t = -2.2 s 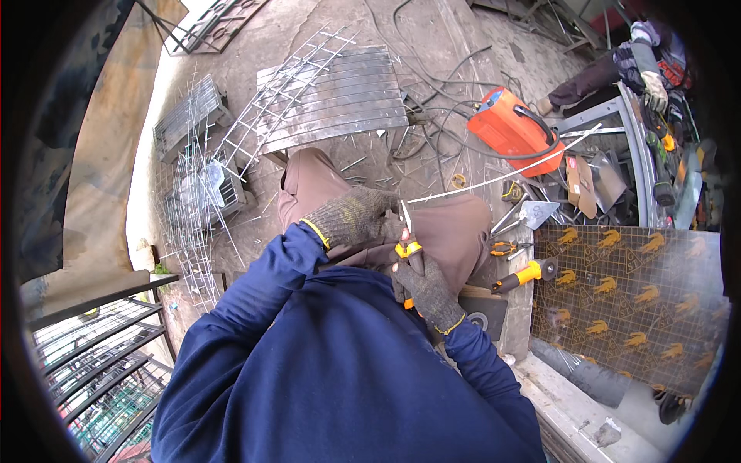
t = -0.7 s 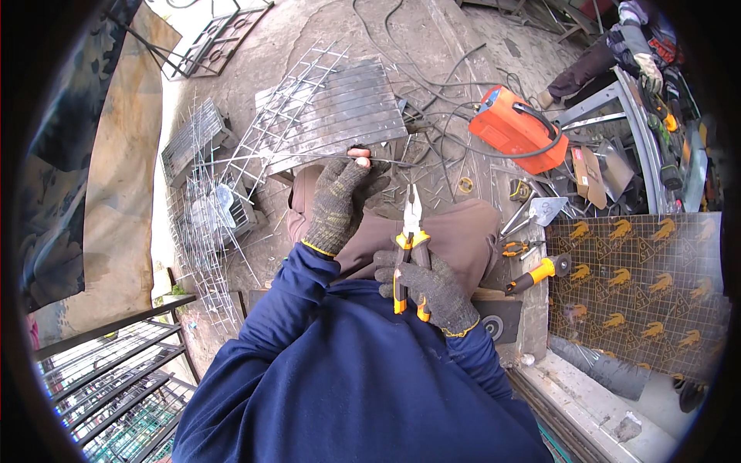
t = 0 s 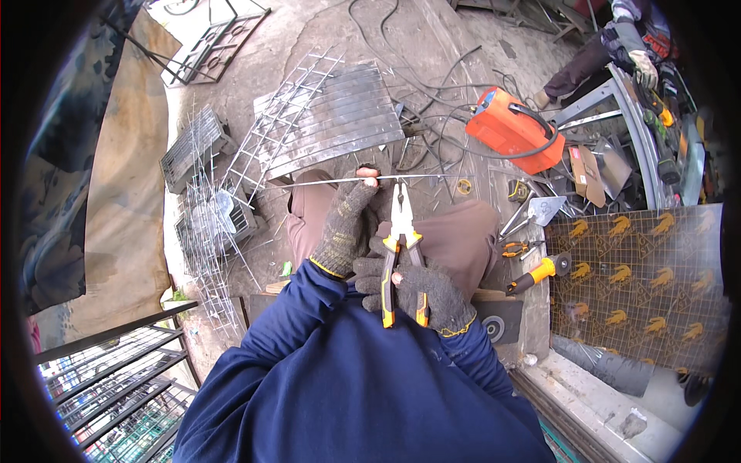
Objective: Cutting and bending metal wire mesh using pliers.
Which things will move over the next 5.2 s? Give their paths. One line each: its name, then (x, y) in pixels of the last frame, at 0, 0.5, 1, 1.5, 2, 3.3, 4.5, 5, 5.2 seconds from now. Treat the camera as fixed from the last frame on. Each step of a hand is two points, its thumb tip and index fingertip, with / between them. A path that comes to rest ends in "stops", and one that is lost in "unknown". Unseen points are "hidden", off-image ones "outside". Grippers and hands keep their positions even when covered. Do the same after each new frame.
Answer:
pliers with yellow and black handles: (402, 237) (402, 239) (398, 240) (406, 257) (419, 268) (434, 232) (403, 241) stops
thin metal wire: (368, 178) (363, 187) (360, 191) (379, 215) (392, 228) (373, 168) (366, 194) (363, 196) (360, 202)
left hand: (367, 183)/(372, 174) (371, 192)/(375, 183) (366, 196)/(367, 188) (366, 215)/(362, 184) (425, 229)/(424, 230) (380, 163)/(386, 167) (370, 194)/(378, 190) (367, 196)/(373, 196) (369, 201)/(375, 198)
right hand: (402, 267)/(375, 251) (404, 275)/(373, 251) (400, 280)/(370, 257) (404, 291)/(390, 272) (412, 294)/(403, 279) (426, 254)/(422, 251) (403, 278)/(388, 249) (399, 277)/(385, 255) (395, 278)/(385, 260)

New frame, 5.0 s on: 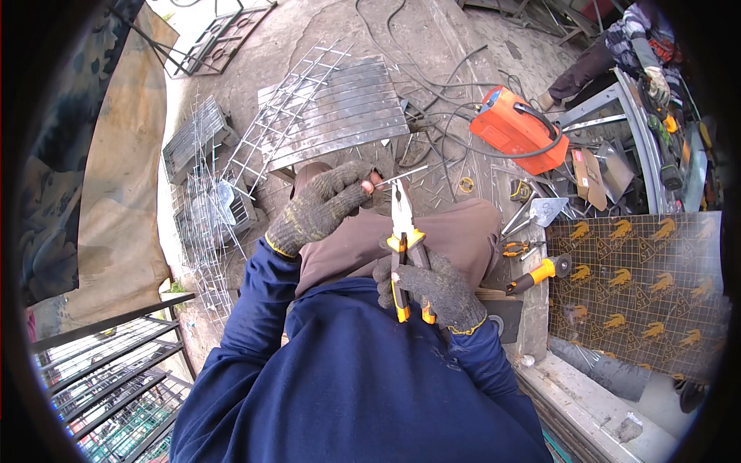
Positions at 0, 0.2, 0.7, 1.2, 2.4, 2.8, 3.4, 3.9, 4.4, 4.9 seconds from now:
pliers with yellow and black handles: (405, 236) (405, 237) (403, 257) (427, 245) (498, 328) (488, 321) (466, 346) stops
thin metal wire: (366, 189) (363, 194) (376, 210) (399, 202) (299, 143) (260, 113) (389, 150) (333, 68) hidden hidden
left hand: (371, 188)/(376, 189) (372, 194)/(378, 191) (402, 216)/(402, 206) (413, 212)/(395, 204) (298, 150)/(307, 149) (262, 120)/(270, 119) (375, 155)/(390, 148) (333, 77)/(332, 71) (310, 36)/(307, 38) (269, 125)/(255, 125)
right hand: (401, 271)/(387, 249) (397, 272)/(387, 254) (398, 286)/(385, 275) (427, 268)/(435, 249) (489, 331)/(510, 328) (486, 325)/(497, 321) (456, 276)/(461, 256) (461, 289)/(465, 273) (458, 289)/(464, 272) (457, 282)/(462, 265)

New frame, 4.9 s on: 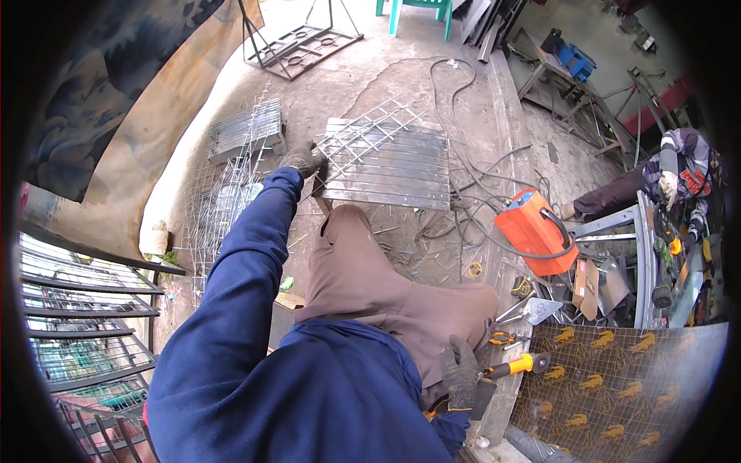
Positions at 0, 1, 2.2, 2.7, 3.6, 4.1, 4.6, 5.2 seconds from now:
pliers with yellow and black handles: (431, 413) (431, 413) (477, 374) (464, 369) (441, 344) (425, 342) (417, 349) (419, 352)
wire mesh strip with short stubs: (361, 146) (396, 154) (442, 302) (421, 312) (436, 285) (415, 286) (414, 289) (394, 290)
left hand: (324, 154)/(310, 148) (336, 196)/(341, 195) (348, 292)/(356, 294) (327, 297)/(339, 301) (454, 312)/(465, 293) (438, 306)/(435, 303) (430, 316)/(441, 299) (426, 322)/(428, 314)
right hand: (447, 352)/(455, 339) (470, 372)/(475, 366) (467, 388)/(470, 378) (459, 389)/(463, 371) (440, 360)/(438, 341) (431, 360)/(421, 339) (417, 362)/(407, 348) (415, 368)/(401, 350)

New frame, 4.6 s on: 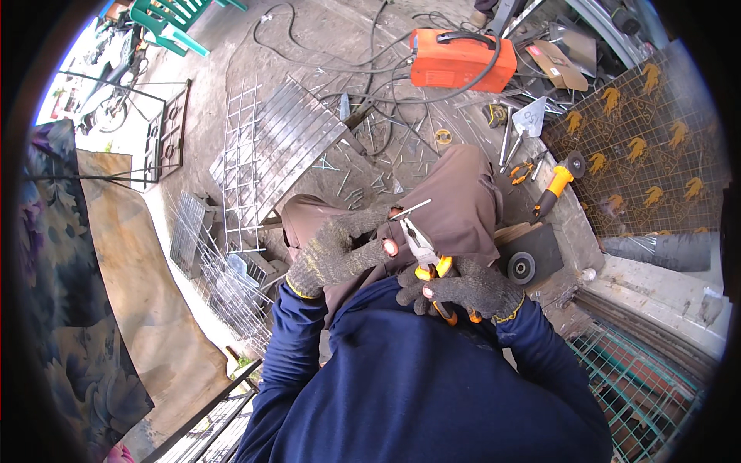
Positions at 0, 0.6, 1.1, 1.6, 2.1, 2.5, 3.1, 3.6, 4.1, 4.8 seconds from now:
pliers with yellow and black handles: (432, 264) (431, 268) (434, 270) (445, 259) (441, 257) (422, 251) (430, 195) (408, 257) (406, 253) (420, 254)
wire mesh strip with short stubs: (357, 233) (346, 248) (350, 245) (363, 248) (361, 245) (348, 244) (329, 222) (349, 221) (361, 214) (368, 222)
left hand: (390, 242)/(394, 213) (396, 248)/(398, 235) (406, 263)/(404, 236) (421, 252)/(412, 236) (414, 250)/(410, 235) (396, 243)/(387, 217) (348, 218)/(353, 189) (323, 202)/(378, 195) (346, 202)/(390, 200) (396, 240)/(396, 213)
right hand: (428, 287)/(413, 278) (426, 297)/(407, 286) (423, 298)/(414, 293) (430, 279)/(432, 284) (430, 287)/(425, 280) (414, 264)/(407, 251) (427, 231)/(423, 220) (405, 285)/(392, 272) (404, 282)/(393, 267) (414, 284)/(400, 273)

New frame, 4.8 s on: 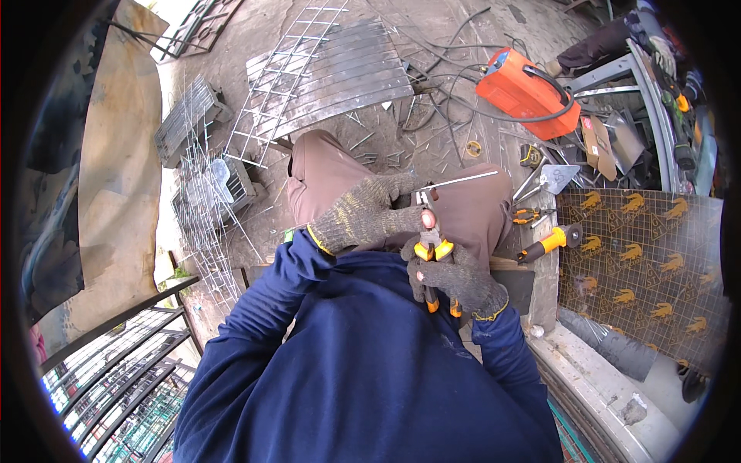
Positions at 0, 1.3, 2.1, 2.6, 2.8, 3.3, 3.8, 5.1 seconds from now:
pliers with yellow and black handles: (433, 247) (439, 251) (443, 242) (450, 210) (444, 214) (407, 235) (407, 234) (428, 239)
wire mesh strip with short stubs: (405, 193) (400, 203) (413, 182) (402, 158) (408, 149) (404, 172) (404, 174) (400, 189)
left hand: (430, 225)/(431, 198) (437, 232)/(438, 209) (430, 215)/(434, 186) (422, 171)/(419, 168) (406, 138)/(394, 171) (387, 146)/(387, 162) (401, 154)/(417, 163) (417, 224)/(410, 182)
right hand: (419, 273)/(406, 256) (420, 269)/(415, 262) (428, 273)/(413, 247) (434, 229)/(440, 214) (428, 234)/(432, 220) (397, 266)/(396, 252) (400, 258)/(397, 255) (409, 254)/(414, 253)

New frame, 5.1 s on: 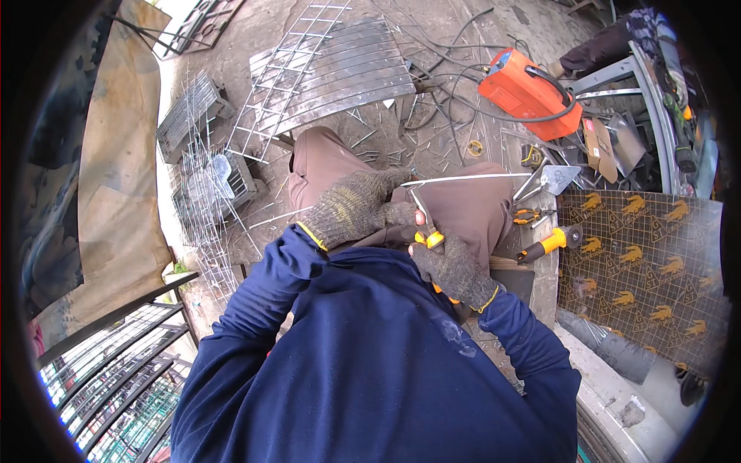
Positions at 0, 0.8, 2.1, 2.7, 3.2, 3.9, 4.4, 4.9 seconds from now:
pliers with yellow and black handles: (430, 236) (445, 204) (434, 225) (438, 232) (436, 241) (419, 230) (413, 230) (425, 229)
wire mesh strip with short stubs: (403, 185) (426, 137) (455, 159) (441, 180) (471, 116) (488, 128) (495, 149) (507, 151)
left hand: (419, 221)/(413, 178) (396, 160)/(421, 153) (406, 190)/(406, 151) (424, 213)/(407, 204) (420, 197)/(410, 183) (387, 126)/(427, 159) (398, 144)/(420, 172) (328, 98)/(386, 92)
right hand: (410, 251)/(415, 249) (430, 230)/(420, 219) (417, 250)/(417, 242) (418, 247)/(423, 248) (430, 275)/(400, 256) (406, 254)/(397, 239) (399, 255)/(387, 237) (407, 254)/(403, 254)

